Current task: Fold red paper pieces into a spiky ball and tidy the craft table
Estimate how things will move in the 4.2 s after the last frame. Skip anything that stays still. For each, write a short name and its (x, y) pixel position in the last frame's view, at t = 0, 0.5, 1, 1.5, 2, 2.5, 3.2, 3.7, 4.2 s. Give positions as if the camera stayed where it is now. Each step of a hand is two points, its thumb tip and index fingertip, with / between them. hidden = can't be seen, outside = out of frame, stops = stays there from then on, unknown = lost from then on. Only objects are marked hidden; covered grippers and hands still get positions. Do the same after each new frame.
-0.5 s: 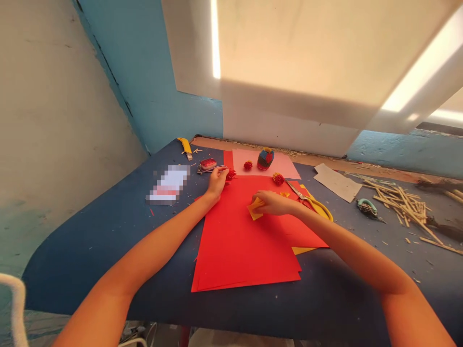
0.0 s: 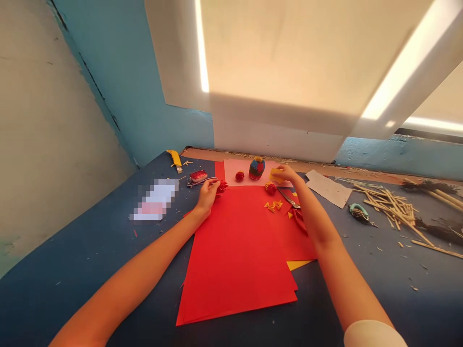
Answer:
yellow paper piece: (265, 197) (278, 178) stops
red and yellow spiky paper ball: (271, 188) (271, 188) (273, 173) (233, 162) (234, 176) stops
small folded yellow paper bits: (273, 205) (273, 205) (273, 205) (273, 205) (273, 205) (271, 206) (275, 205) (270, 176) (273, 179)
small folded red paper pieces: (221, 187) (223, 187) (224, 188) (213, 184) (212, 184) (219, 185) (223, 186) (223, 187) (226, 193)
left hand: (219, 182)/(218, 181) (221, 182)/(220, 182) (223, 183)/(221, 183) (213, 178)/(212, 179) (210, 178)/(209, 177) (216, 179)/(215, 178) (221, 180)/(220, 180) (223, 181)/(221, 182) (228, 186)/(226, 186)

